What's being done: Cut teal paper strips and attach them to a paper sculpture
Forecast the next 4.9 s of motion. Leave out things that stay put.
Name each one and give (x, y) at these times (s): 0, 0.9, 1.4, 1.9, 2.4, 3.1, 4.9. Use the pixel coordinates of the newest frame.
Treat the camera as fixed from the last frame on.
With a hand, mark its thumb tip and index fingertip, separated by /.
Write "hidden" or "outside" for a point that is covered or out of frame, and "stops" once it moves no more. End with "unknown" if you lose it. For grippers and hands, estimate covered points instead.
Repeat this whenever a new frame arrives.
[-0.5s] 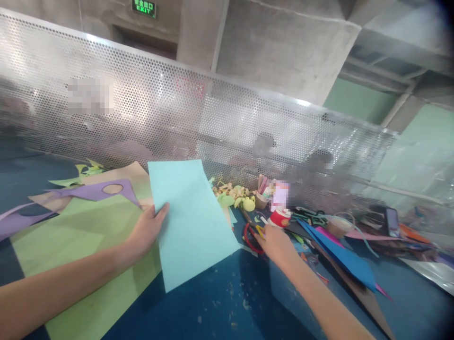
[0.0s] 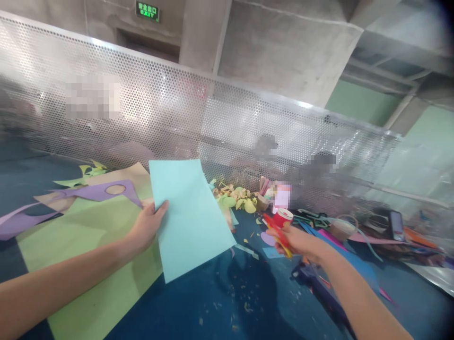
teal paper sheet: (187, 214) (172, 187) (174, 189) (174, 188) (172, 187) (172, 187) (183, 194)
red and yellow scissors: (275, 232) (238, 245) (238, 244) (239, 245) (240, 245) (240, 244) (243, 246)
left hand: (171, 203)/(173, 202) (152, 181)/(156, 181) (155, 182)/(158, 182) (155, 181)/(158, 181) (155, 179)/(158, 180) (154, 179)/(156, 179) (163, 183)/(165, 184)
right hand: (265, 226)/(269, 236) (232, 233)/(237, 258) (233, 233)/(238, 259) (232, 229)/(237, 258) unknown

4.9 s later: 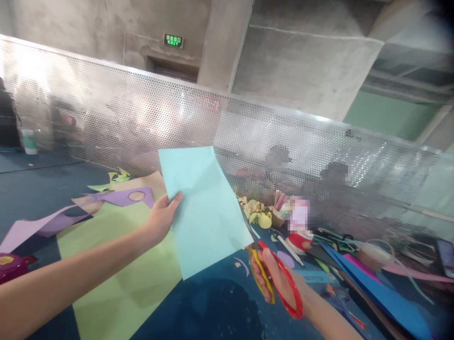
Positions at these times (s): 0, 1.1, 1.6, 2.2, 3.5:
teal paper sheet: (203, 206) (203, 205) (208, 210) (212, 213) (213, 215)
left hand: (186, 195)/(187, 195) (186, 194)/(186, 194) (191, 199)/(192, 196) (195, 204)/(196, 203) (196, 204)/(195, 205)
right hand: (254, 246)/(258, 275) (258, 248)/(264, 273) (263, 248)/(266, 275) (266, 245)/(264, 273) unknown

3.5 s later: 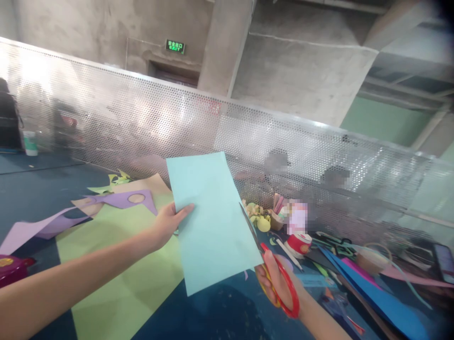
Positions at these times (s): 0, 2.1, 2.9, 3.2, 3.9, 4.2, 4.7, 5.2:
teal paper sheet: (212, 217) (221, 231) (227, 249) (226, 249) (227, 249) (226, 249) (227, 256) (229, 257)
left hand: (195, 207)/(195, 207) (203, 216)/(206, 215) (206, 224)/(212, 223) (208, 226)/(213, 227) (208, 226)/(213, 227) (208, 225)/(213, 227) (209, 230)/(216, 230) (210, 233)/(217, 233)

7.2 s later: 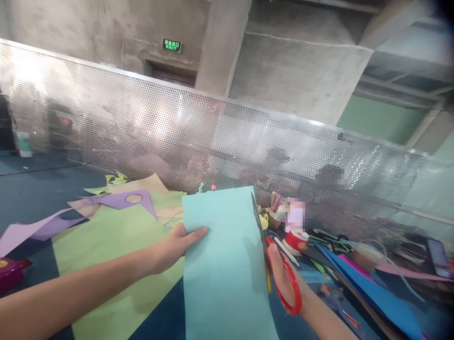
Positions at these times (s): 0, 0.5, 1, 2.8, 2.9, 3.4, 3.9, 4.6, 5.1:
teal paper sheet: (226, 265) (225, 265) (223, 267) (225, 269) (224, 269) (216, 270) (116, 254) (115, 244) (115, 244)
red and yellow scissors: (273, 256) (272, 255) (274, 255) (277, 253) (277, 253) (277, 255) (278, 259) (278, 264) (278, 264)
teal paper strip: hidden hidden hidden hidden hidden (259, 273) (259, 273) (243, 251) (249, 266)
left hand: (207, 229)/(214, 229) (207, 230)/(214, 229) (208, 233)/(216, 234) (210, 238)/(218, 236) (210, 237)/(218, 235) (205, 231)/(208, 230) (149, 207)/(154, 205) (219, 237)/(228, 230) (218, 236)/(218, 240)
right hand: (265, 245)/(254, 260) (262, 244)/(250, 255) (268, 244)/(261, 266) (273, 243)/(271, 267) (272, 244)/(272, 267) (278, 239)/(272, 265) unknown

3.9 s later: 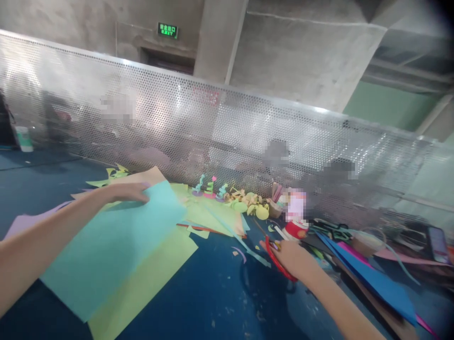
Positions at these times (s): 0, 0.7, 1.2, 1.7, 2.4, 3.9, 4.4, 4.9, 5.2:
teal paper strip: (245, 246) (240, 239) (249, 251) (241, 246) (254, 283) (223, 276) (211, 265) (209, 258) (213, 256)
left hand: (150, 198)/(154, 196) (219, 226)/(228, 219) (218, 225)/(218, 228) (232, 239)/(235, 236) (220, 251)/(227, 252) (229, 254)/(225, 248) (223, 249)/(223, 240) (222, 249)/(222, 250) (220, 251)/(223, 255)

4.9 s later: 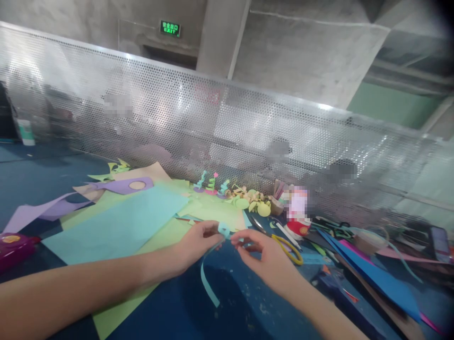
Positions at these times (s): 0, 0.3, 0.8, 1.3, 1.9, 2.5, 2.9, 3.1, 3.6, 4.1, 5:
teal paper strip: (213, 247) (216, 246) (217, 252) (214, 266) (215, 269) (212, 270) (212, 265) (213, 263) (212, 262) (214, 266) (217, 279)
left hand: (226, 238)/(225, 240) (224, 241)/(226, 245) (222, 251)/(226, 255) (226, 256)/(229, 258) (227, 259)/(234, 256) (228, 263)/(232, 261) (223, 255)/(228, 262) (223, 255)/(230, 260) (228, 249)/(229, 256) (227, 256)/(229, 255) (227, 264)/(229, 259)
right hand: (242, 248)/(232, 240) (238, 246)/(234, 235) (231, 254)/(225, 252) (231, 254)/(236, 240) (231, 254)/(236, 249) (229, 253)/(235, 251) (229, 249)/(235, 248) (230, 246)/(231, 246) (237, 243)/(229, 244) (229, 252)/(228, 245) (230, 249)/(230, 251)

